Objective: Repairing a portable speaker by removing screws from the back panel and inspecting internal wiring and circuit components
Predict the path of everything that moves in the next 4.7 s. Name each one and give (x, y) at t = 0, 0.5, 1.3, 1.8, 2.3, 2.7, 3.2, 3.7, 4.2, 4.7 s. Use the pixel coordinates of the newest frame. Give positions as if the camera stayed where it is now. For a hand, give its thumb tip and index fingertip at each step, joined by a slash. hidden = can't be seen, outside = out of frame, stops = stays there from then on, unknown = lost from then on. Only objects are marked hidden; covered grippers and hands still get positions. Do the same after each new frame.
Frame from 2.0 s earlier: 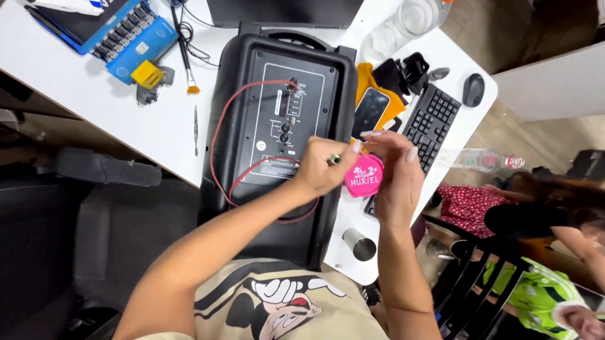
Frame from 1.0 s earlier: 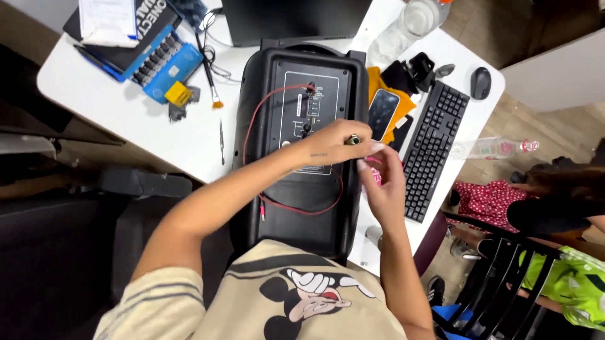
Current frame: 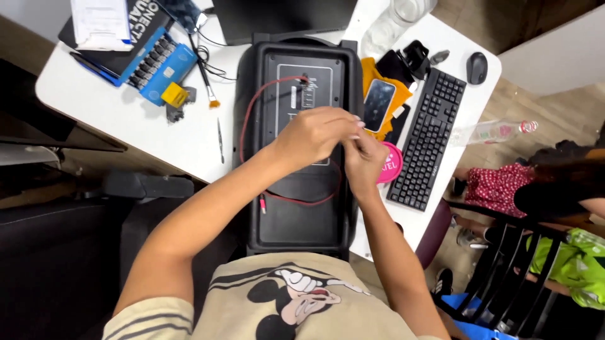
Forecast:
green screwdriver: (353, 128) (354, 128) (358, 132) (378, 139) (377, 167) (376, 181) (371, 169) (363, 164) (352, 163) (351, 162)
left hand: (356, 127)/(363, 129) (333, 140)/(340, 125) (189, 114)/(174, 109) (183, 114)/(179, 111) (247, 146)/(242, 153) (328, 164)/(329, 161) (328, 164)/(334, 158) (333, 162)/(332, 157) (333, 161)/(330, 161) (331, 165)/(330, 164)
right hand: (346, 134)/(346, 131) (351, 135)/(350, 129) (342, 122)/(350, 125) (376, 134)/(378, 134) (375, 165)/(377, 164) (371, 176)/(374, 179) (365, 165)/(368, 166) (353, 159)/(358, 159) (332, 160)/(349, 157) (340, 162)/(338, 157)

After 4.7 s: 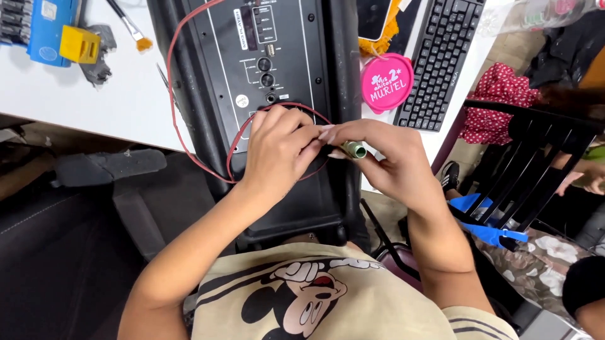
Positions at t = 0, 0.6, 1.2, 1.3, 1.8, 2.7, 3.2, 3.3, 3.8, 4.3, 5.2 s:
green screwdriver: (352, 148) (349, 141) (339, 150) (344, 154) hidden hidden hidden hidden (367, 139) (368, 154) (331, 138)
left hand: (323, 135)/(321, 134) (325, 134)/(320, 134) (346, 162)/(346, 147) (348, 161)/(350, 151) (376, 180)/(366, 143) (356, 164)/(360, 149) (340, 150)/(345, 159) (339, 149)/(353, 150) (329, 136)/(334, 159) (359, 158)/(352, 170) (279, 172)/(281, 190)
right hand: (334, 148)/(331, 144) (327, 146)/(316, 125) (322, 152)/(325, 136) (324, 153)/(325, 138) (340, 144)/(337, 135) (341, 164)/(347, 157) (357, 137)/(354, 155) (344, 139)/(339, 137) (364, 143)/(354, 164) (345, 145)/(350, 150) (363, 147)/(347, 139)

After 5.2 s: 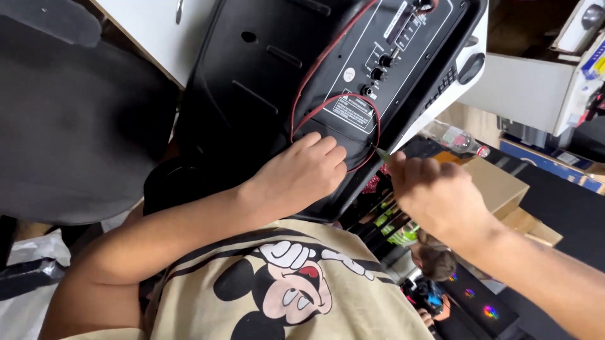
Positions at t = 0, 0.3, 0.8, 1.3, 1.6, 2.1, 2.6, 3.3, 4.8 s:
green screwdriver: (384, 155) (392, 154) (390, 154) (390, 156) (391, 154) (387, 156) (392, 156) (391, 154) (399, 159)
left hand: (333, 159)/(326, 176) (327, 158)/(322, 179) (325, 160)/(320, 180) (325, 157)/(318, 179) (325, 159)/(320, 178) (321, 158)/(318, 178) (321, 157)/(320, 177) (319, 158)/(321, 177) (357, 156)/(353, 168)
right hand: (412, 177)/(402, 164) (397, 165)/(401, 168) (395, 160)/(404, 158) (413, 170)/(410, 159) (398, 163)/(405, 157) (399, 174)/(404, 168) (398, 158)/(390, 174) (395, 166)/(408, 168) (393, 173)/(404, 147)

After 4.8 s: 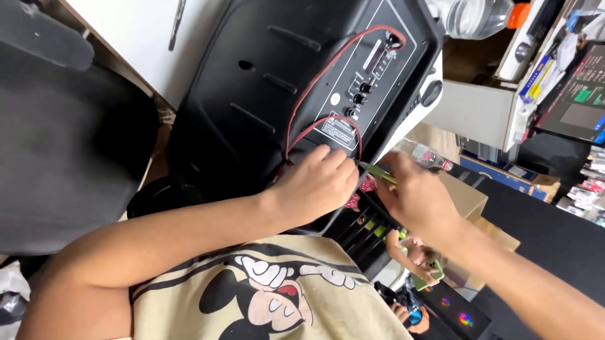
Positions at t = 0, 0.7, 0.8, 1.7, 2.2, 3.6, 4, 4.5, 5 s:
green screwdriver: (380, 174) hidden hidden hidden hidden hidden (389, 179) (394, 179) (403, 179)
left hand: (345, 172)/(342, 183) (371, 166)/(363, 171) (372, 170)/(360, 175) (356, 166)/(352, 168) (354, 159)/(353, 166) (440, 206)/(442, 202) (430, 198)/(437, 200) (430, 191)/(432, 192) (436, 185)/(438, 189)
right hand: (375, 187)/(383, 163) (377, 186)/(384, 184) (371, 183)/(377, 187) (415, 189)/(398, 205) (422, 170)/(384, 189) (375, 175)/(385, 168) (359, 169)/(357, 165) (366, 169)/(366, 169) (371, 169)/(374, 170)

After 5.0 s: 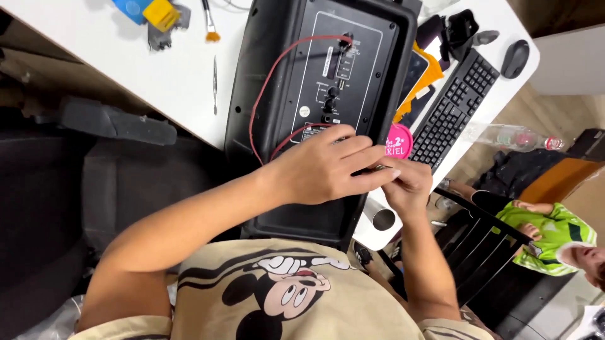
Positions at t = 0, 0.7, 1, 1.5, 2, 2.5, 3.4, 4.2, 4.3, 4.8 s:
green screwdriver: (378, 168) (378, 171) (380, 178) (385, 174) (398, 184) (389, 175) (406, 187) (392, 186) (394, 186) (381, 176)
left hand: (376, 165)/(387, 169) (365, 165)/(380, 175) (371, 173)/(381, 180) (231, 126)/(252, 113) (168, 60)/(164, 61) (165, 43)/(166, 55) (163, 39)/(165, 56) (163, 41)/(167, 51) (162, 42)/(165, 50) (193, 90)/(189, 87)
right hand: (365, 166)/(369, 167) (375, 167)/(376, 165) (363, 174)/(367, 178) (362, 164)/(370, 165) (378, 174)/(387, 167) (370, 175)/(382, 168) (384, 182)/(396, 175) (370, 184)/(382, 176) (373, 184)/(383, 176) (359, 177)/(369, 167)

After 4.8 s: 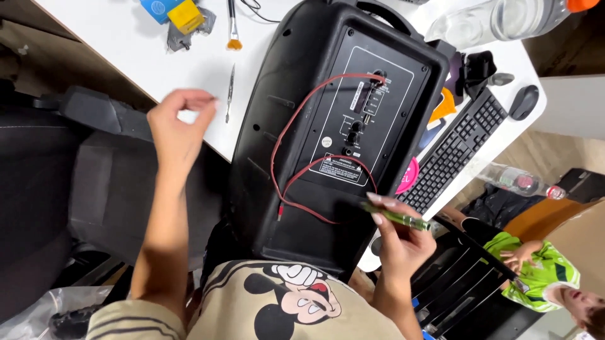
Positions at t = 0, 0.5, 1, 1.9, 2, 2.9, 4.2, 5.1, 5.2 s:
green screwdriver: (399, 217) (339, 176) (351, 198) (347, 183) (346, 183) (347, 184) (324, 191) stops
red and black cable: (272, 172) (276, 184) (282, 216) (288, 229) stops
small black screw: (216, 99) (274, 199) (304, 187) (312, 175) (312, 174) (312, 175) hidden hidden hidden
left hand: (214, 102)/(210, 99) (262, 198)/(269, 200) (297, 190)/(302, 190) (305, 175)/(306, 176) (306, 174)/(306, 177) (305, 174)/(306, 176) (303, 176)/(297, 176) (333, 213)/(329, 203) (330, 206)/(332, 201)
right hand: (375, 214)/(387, 206) (330, 182)/(323, 174) (345, 202)/(335, 196) (342, 194)/(335, 200) (341, 194)/(335, 200) (343, 194)/(337, 198) (304, 192)/(316, 183) (303, 178)/(314, 180) (305, 185)/(311, 180)

